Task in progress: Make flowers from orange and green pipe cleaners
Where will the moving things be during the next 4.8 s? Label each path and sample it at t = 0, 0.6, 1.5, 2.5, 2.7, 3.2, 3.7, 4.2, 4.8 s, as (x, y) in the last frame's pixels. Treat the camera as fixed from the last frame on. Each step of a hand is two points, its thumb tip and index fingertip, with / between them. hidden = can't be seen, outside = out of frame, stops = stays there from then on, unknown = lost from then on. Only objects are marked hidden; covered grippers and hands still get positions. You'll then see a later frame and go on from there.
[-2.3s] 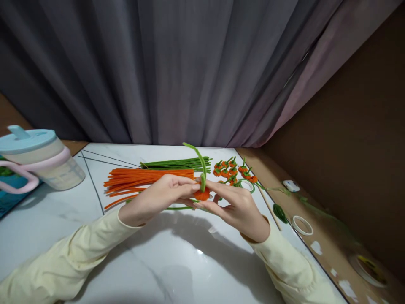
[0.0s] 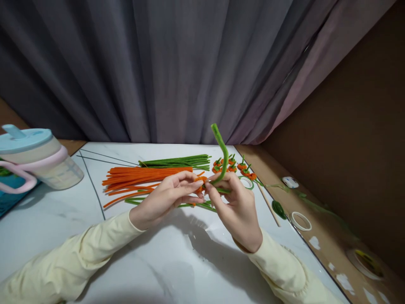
orange pipe cleaner flower with long green stem: (204, 184) (204, 191) (197, 216) (198, 222) (197, 221) (197, 222) (196, 226) stops
left hand: (203, 183)/(202, 183) (200, 183)/(201, 184) (194, 221)/(201, 209) (195, 226)/(201, 218) (195, 224)/(200, 216) (195, 225)/(203, 215) (194, 232)/(202, 224) (193, 228)/(197, 220) (195, 229)/(199, 222)
right hand: (209, 186)/(211, 183) (209, 185)/(216, 175) (204, 220)/(204, 212) (200, 220)/(211, 217) (203, 218)/(210, 214) (202, 222)/(204, 214) (200, 230)/(202, 216) (201, 224)/(202, 217) (198, 223)/(193, 228)

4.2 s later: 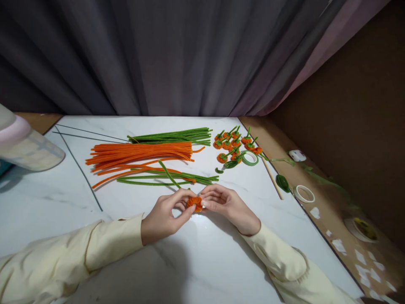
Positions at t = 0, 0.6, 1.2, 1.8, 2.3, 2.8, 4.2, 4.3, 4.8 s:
left hand: (193, 207)/(198, 199) (195, 208)/(200, 200) (196, 202)/(197, 201) (196, 202)/(198, 201) (195, 204)/(198, 203) (195, 204)/(197, 203) (195, 196)/(194, 198) (194, 195)/(195, 200) (199, 203)/(202, 209)
right hand: (202, 203)/(203, 195) (199, 203)/(193, 207) (205, 203)/(196, 209) (203, 202)/(195, 209) (211, 205)/(198, 212) (202, 201)/(200, 206) (203, 208)/(196, 187) (202, 209)/(196, 190) (200, 214)/(196, 195)

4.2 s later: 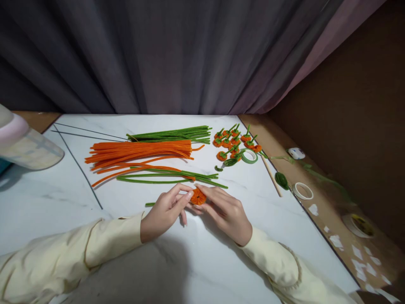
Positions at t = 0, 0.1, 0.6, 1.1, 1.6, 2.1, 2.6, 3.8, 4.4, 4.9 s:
orange pipe cleaner flower with long green stem: (197, 198) (198, 197) (199, 203) (197, 208) (197, 203) (196, 206) stops
left hand: (194, 193)/(194, 196) (194, 193)/(195, 197) (198, 200)/(201, 206) (198, 208)/(199, 208) (198, 201)/(206, 198) (199, 201)/(203, 202) (199, 211)/(197, 206) (190, 211)/(195, 196) (190, 209)/(194, 204) (190, 211)/(193, 204)
right hand: (202, 206)/(196, 185) (202, 206)/(195, 187) (199, 211)/(195, 192) (196, 213)/(191, 198) (204, 208)/(197, 206) (200, 211)/(194, 209) (196, 212)/(197, 213) (197, 215)/(190, 213) (199, 212)/(196, 206) (197, 214)/(196, 205)

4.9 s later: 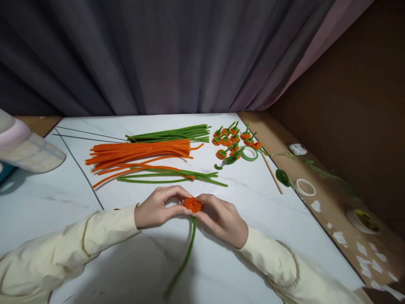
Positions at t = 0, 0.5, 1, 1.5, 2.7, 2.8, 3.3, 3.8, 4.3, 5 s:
orange pipe cleaner flower with long green stem: (192, 206) (193, 206) (192, 205) (192, 201) (194, 198) (193, 197) (191, 196) stops
left hand: (190, 210)/(192, 202) (189, 212)/(192, 202) (187, 209)/(192, 199) (188, 206)/(193, 195) (190, 197)/(193, 191) (191, 207)/(195, 187) (191, 200)/(198, 189) (188, 193)/(196, 189) (189, 191)/(195, 192) (189, 195)/(193, 198)
right hand: (196, 212)/(195, 204) (196, 213)/(196, 203) (196, 213)/(198, 198) (203, 205)/(196, 203) (204, 203)/(199, 201) (203, 203)/(199, 201) (203, 204)/(198, 198) (201, 201)/(196, 190) (198, 204)/(195, 200) (210, 203)/(194, 201)

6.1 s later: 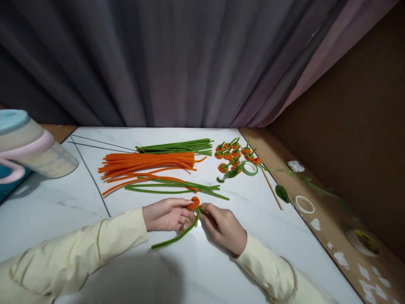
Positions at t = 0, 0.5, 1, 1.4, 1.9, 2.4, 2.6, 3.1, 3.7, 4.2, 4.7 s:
orange pipe cleaner flower with long green stem: (194, 204) (196, 203) (186, 246) (176, 250) (173, 229) (178, 228) (177, 228) (176, 210) (176, 217) (177, 214) (177, 206)
left hand: (193, 203)/(195, 212) (190, 209)/(198, 191) (194, 237)/(200, 229) (190, 226)/(202, 236) (175, 223)/(193, 218) (187, 230)/(196, 223) (187, 229)/(194, 213) (184, 220)/(187, 193) (182, 225)/(193, 212) (186, 224)/(190, 206) (183, 210)/(183, 195)
right hand: (202, 215)/(199, 215) (202, 210)/(203, 209) (192, 245)/(199, 244) (199, 243)/(189, 242) (195, 223)/(184, 230) (188, 227)/(189, 231) (185, 227)/(185, 217) (186, 218)/(180, 221) (182, 217)/(185, 222) (177, 228)/(193, 216) (194, 226)/(204, 241)

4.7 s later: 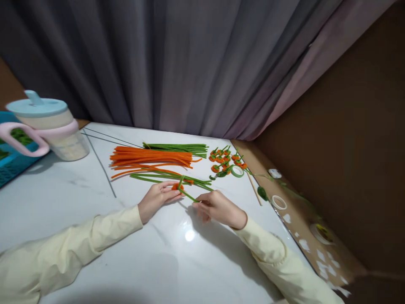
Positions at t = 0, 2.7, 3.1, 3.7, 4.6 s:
orange pipe cleaner flower with long green stem: (178, 188) (182, 197) (181, 203) (186, 197) (188, 198)
wooden stick: (254, 189) (253, 187) (265, 200) (216, 209) (212, 234)
left hand: (183, 191)/(182, 183) (183, 188)/(186, 191) (182, 199)/(187, 195) (187, 193)/(190, 192) (191, 197)/(193, 196)
right hand: (191, 204)/(198, 216) (246, 179)/(245, 176) (256, 179)/(254, 173) (215, 212)/(206, 204) (190, 206)/(182, 202)

